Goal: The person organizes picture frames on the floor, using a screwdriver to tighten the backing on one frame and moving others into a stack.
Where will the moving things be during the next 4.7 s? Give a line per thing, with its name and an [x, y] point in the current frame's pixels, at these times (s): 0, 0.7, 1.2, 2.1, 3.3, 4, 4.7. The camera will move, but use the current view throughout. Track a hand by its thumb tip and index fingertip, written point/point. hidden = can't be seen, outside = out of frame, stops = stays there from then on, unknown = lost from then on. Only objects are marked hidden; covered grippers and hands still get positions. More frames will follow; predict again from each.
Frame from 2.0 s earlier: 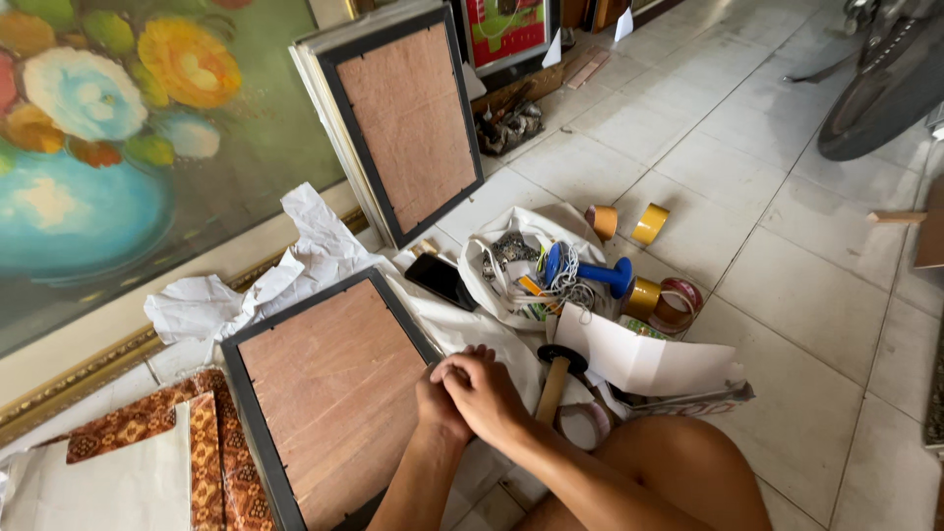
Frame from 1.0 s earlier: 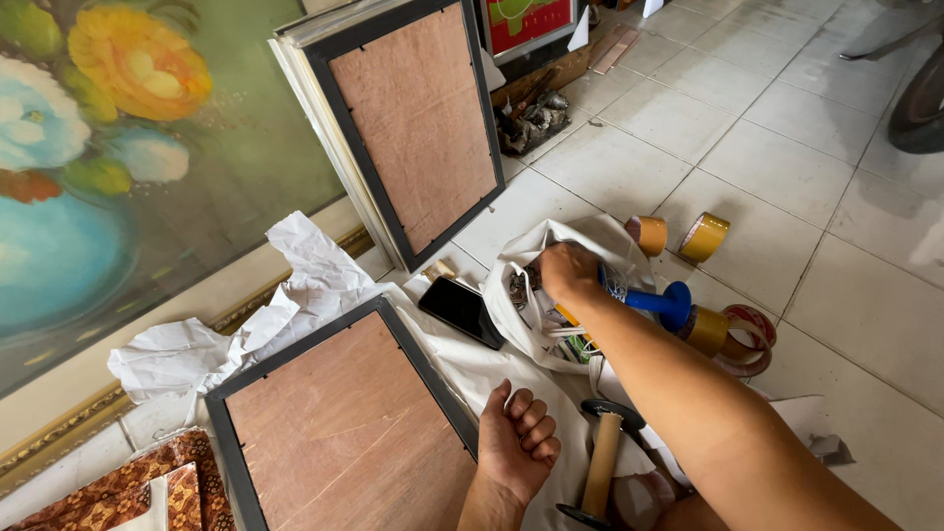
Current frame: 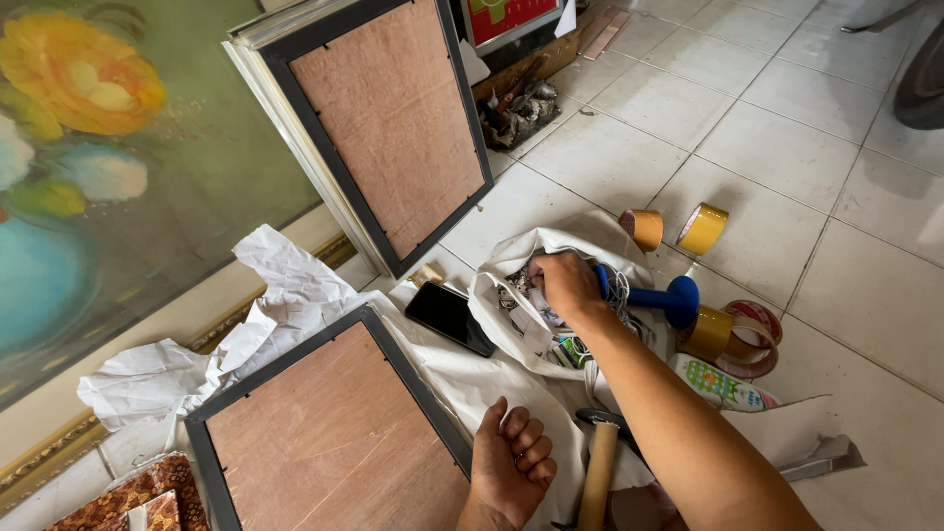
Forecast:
screwdriver with clear and red handle: hidden hidden hidden hidden [712, 386] [483, 426] [435, 460]
metal screwdriver shaft with red collar: hidden hidden hidden hidden hidden [456, 402] [395, 436]
small metal hanger and screws: hidden [519, 449] [534, 481] hidden [510, 457] [350, 501] [392, 506]
left hand: [510, 399]/[507, 436] [502, 393]/[517, 400] [532, 442]/[528, 454] [499, 435]/[504, 455] [503, 403]/[523, 407] [315, 453]/[362, 425] [351, 443]/[418, 436]
right hand: [549, 281]/[533, 281] [548, 277]/[537, 277] [615, 378]/[608, 368] [699, 461]/[705, 464] [684, 348]/[679, 346] [464, 434]/[472, 431] [409, 480]/[414, 464]

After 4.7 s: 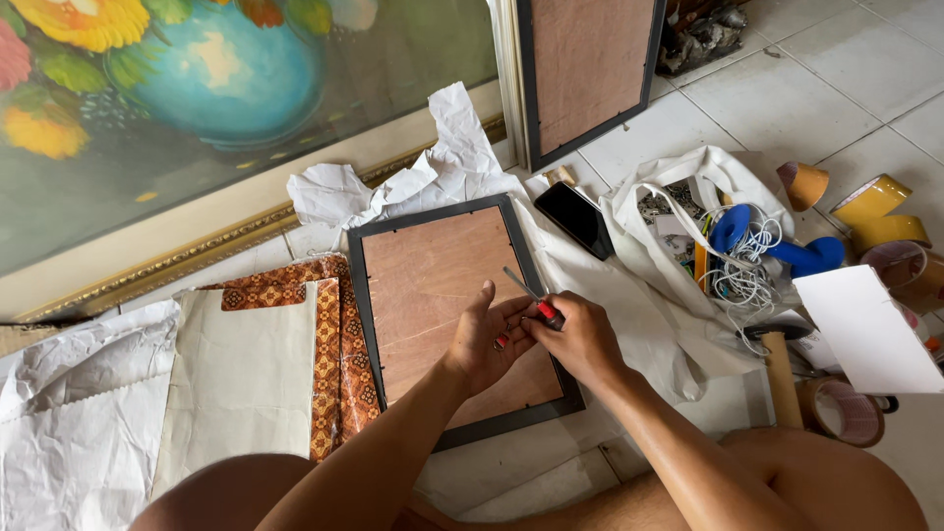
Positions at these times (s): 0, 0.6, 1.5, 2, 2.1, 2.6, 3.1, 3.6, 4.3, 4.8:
screwdriver with clear and red handle: [552, 314] [562, 315] [599, 300] [559, 318] [558, 320] [557, 324] [562, 318] [560, 317] [570, 315] [555, 317]
metal screwdriver shaft with red collar: [524, 286] [532, 295] [584, 269] [536, 291] [537, 293] [535, 298] [547, 284] [545, 287] [554, 284] [538, 293]
small metal frame hanger: [485, 319] [485, 330] [541, 323] stops
left hand: [482, 284]/[532, 299] [478, 289]/[503, 295] [471, 281]/[520, 289] [500, 286]/[535, 301] [509, 293]/[536, 306] [510, 297]/[531, 308] [505, 292]/[523, 304] [506, 290]/[522, 302] [506, 288]/[520, 302] [520, 306]/[527, 304]
right hand: [527, 322]/[533, 312] [545, 322]/[548, 314] [570, 295]/[569, 286] [528, 326]/[542, 335] [529, 327]/[545, 338] [531, 329]/[543, 340] [528, 329]/[539, 333] [528, 322]/[538, 325] stops

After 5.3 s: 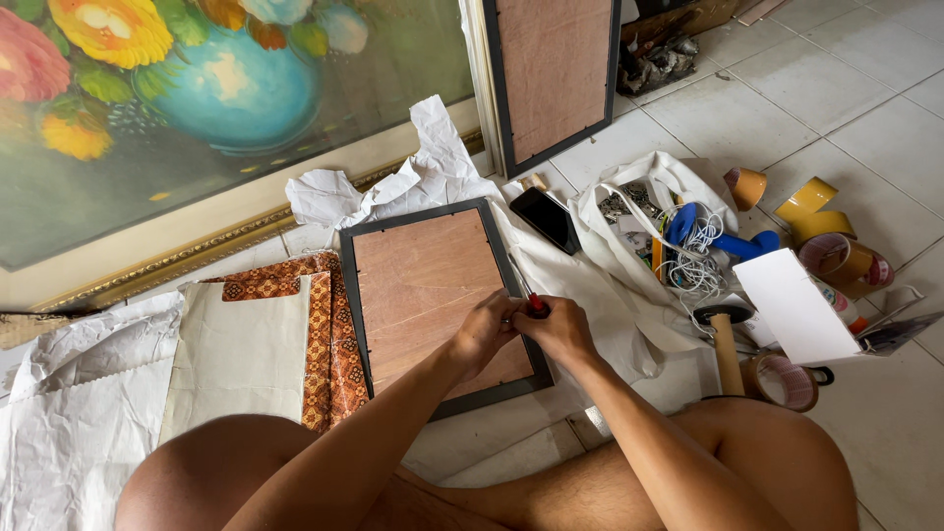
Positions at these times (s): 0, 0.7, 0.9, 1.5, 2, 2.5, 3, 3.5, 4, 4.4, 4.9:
screwdriver with clear and red handle: [538, 307] [593, 305] [602, 311] [605, 283] [606, 317] [600, 296] [565, 318] [578, 318] [617, 304] [592, 316] [594, 318]
metal screwdriver shaft with red collar: [524, 282] [548, 290] [555, 303] [566, 254] [424, 270] [551, 278] [477, 258] [552, 274] [575, 274] [550, 296] [556, 296]
small metal hanger and screws: hidden [527, 333] [537, 326] hidden hidden hidden hidden hidden [529, 312] [516, 316] hidden
left hand: [514, 301]/[522, 305] [519, 295]/[538, 289] [527, 291]/[548, 281] [531, 289]/[539, 284] [418, 258]/[447, 270] [533, 286]/[530, 248] [466, 247]/[489, 254] [561, 279]/[580, 290] [532, 286]/[540, 281] [514, 271]/[516, 271] [517, 267]/[524, 266]
right hand: [512, 316]/[522, 318] [594, 322]/[580, 291] [601, 320]/[589, 303] [597, 294]/[594, 276] [595, 321]/[596, 306] [571, 305]/[583, 303] [553, 313]/[548, 316] [561, 310]/[562, 317] [601, 307]/[600, 301] [579, 323]/[575, 314] [584, 323]/[581, 319]

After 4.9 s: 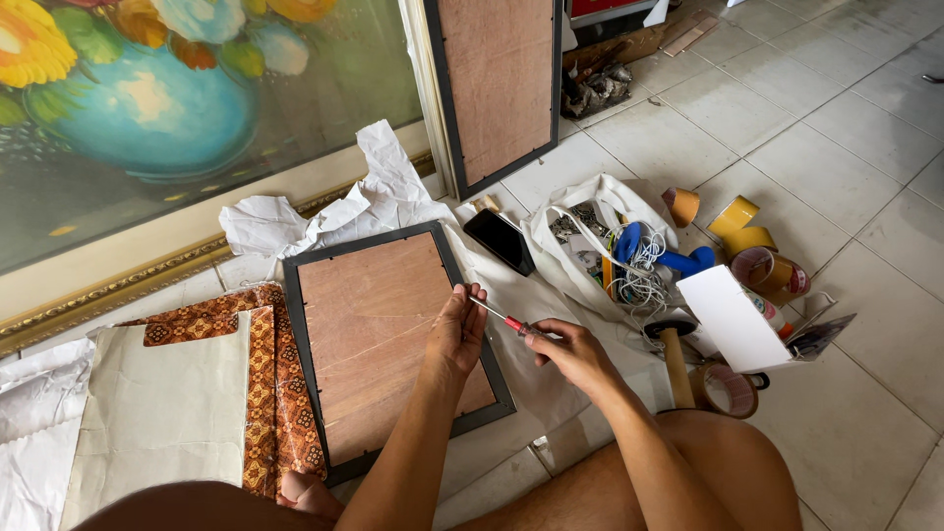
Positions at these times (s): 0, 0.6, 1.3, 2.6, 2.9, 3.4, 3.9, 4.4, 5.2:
screwdriver with clear and red handle: [537, 333] [559, 325] [507, 289] [499, 290] [499, 290] [492, 293] [489, 293] [488, 289] [487, 283]
metal screwdriver shaft with red collar: [500, 314] [507, 315] [486, 304] [480, 305] [481, 308] [471, 313] [473, 312] stops
left hand: [462, 286]/[469, 285] [472, 301]/[482, 300] [497, 307]/[497, 304] [498, 319]/[497, 305] [505, 323]/[498, 310] [500, 327]/[490, 313] [498, 327]/[491, 315] [473, 327]/[473, 317] [457, 349]/[478, 319]
right hand: [527, 339]/[525, 335] [551, 336]/[551, 316] [508, 296]/[506, 291] [508, 289]/[498, 287] [507, 291]/[500, 288] [499, 297]/[491, 293] [495, 295]/[488, 292] [473, 291]/[479, 253] [475, 255]/[498, 261]

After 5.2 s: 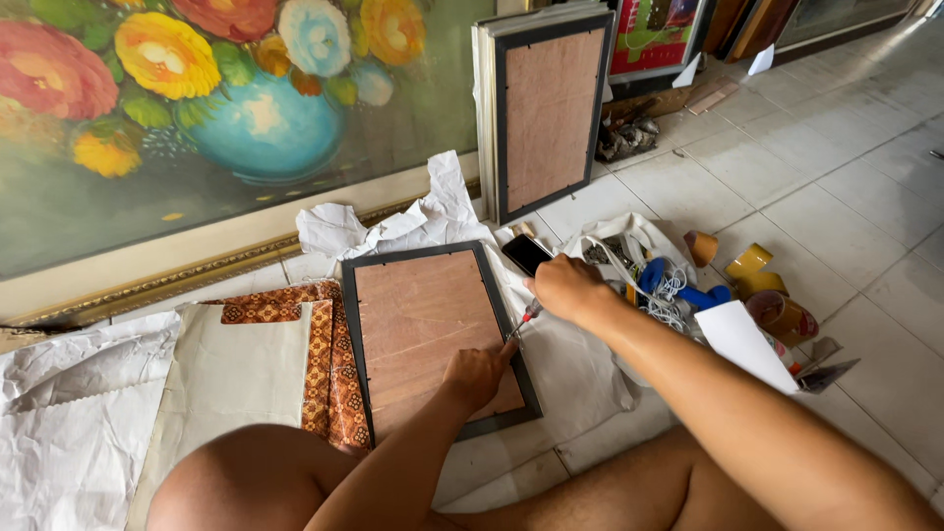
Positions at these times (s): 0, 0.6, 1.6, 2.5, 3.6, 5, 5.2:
right hand: [527, 280]/[545, 288] [545, 299]/[528, 289] [529, 291]/[560, 297] [550, 305]/[527, 314] [539, 289]/[554, 303] [521, 308]/[504, 272] [514, 306]/[541, 316]

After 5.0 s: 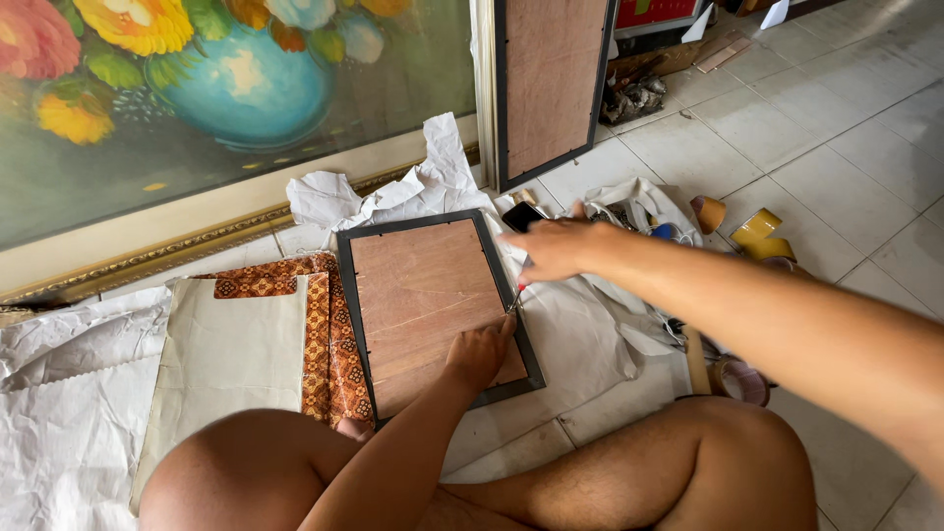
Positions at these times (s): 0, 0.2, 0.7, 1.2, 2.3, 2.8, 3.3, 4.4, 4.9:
right hand: [522, 279]/[503, 242] [515, 278]/[542, 287] [519, 276]/[522, 286] [522, 259]/[527, 270] [525, 266]/[539, 276] [517, 266]/[525, 275] [529, 269]/[540, 278] [534, 275]/[532, 278] [523, 260]/[544, 271]

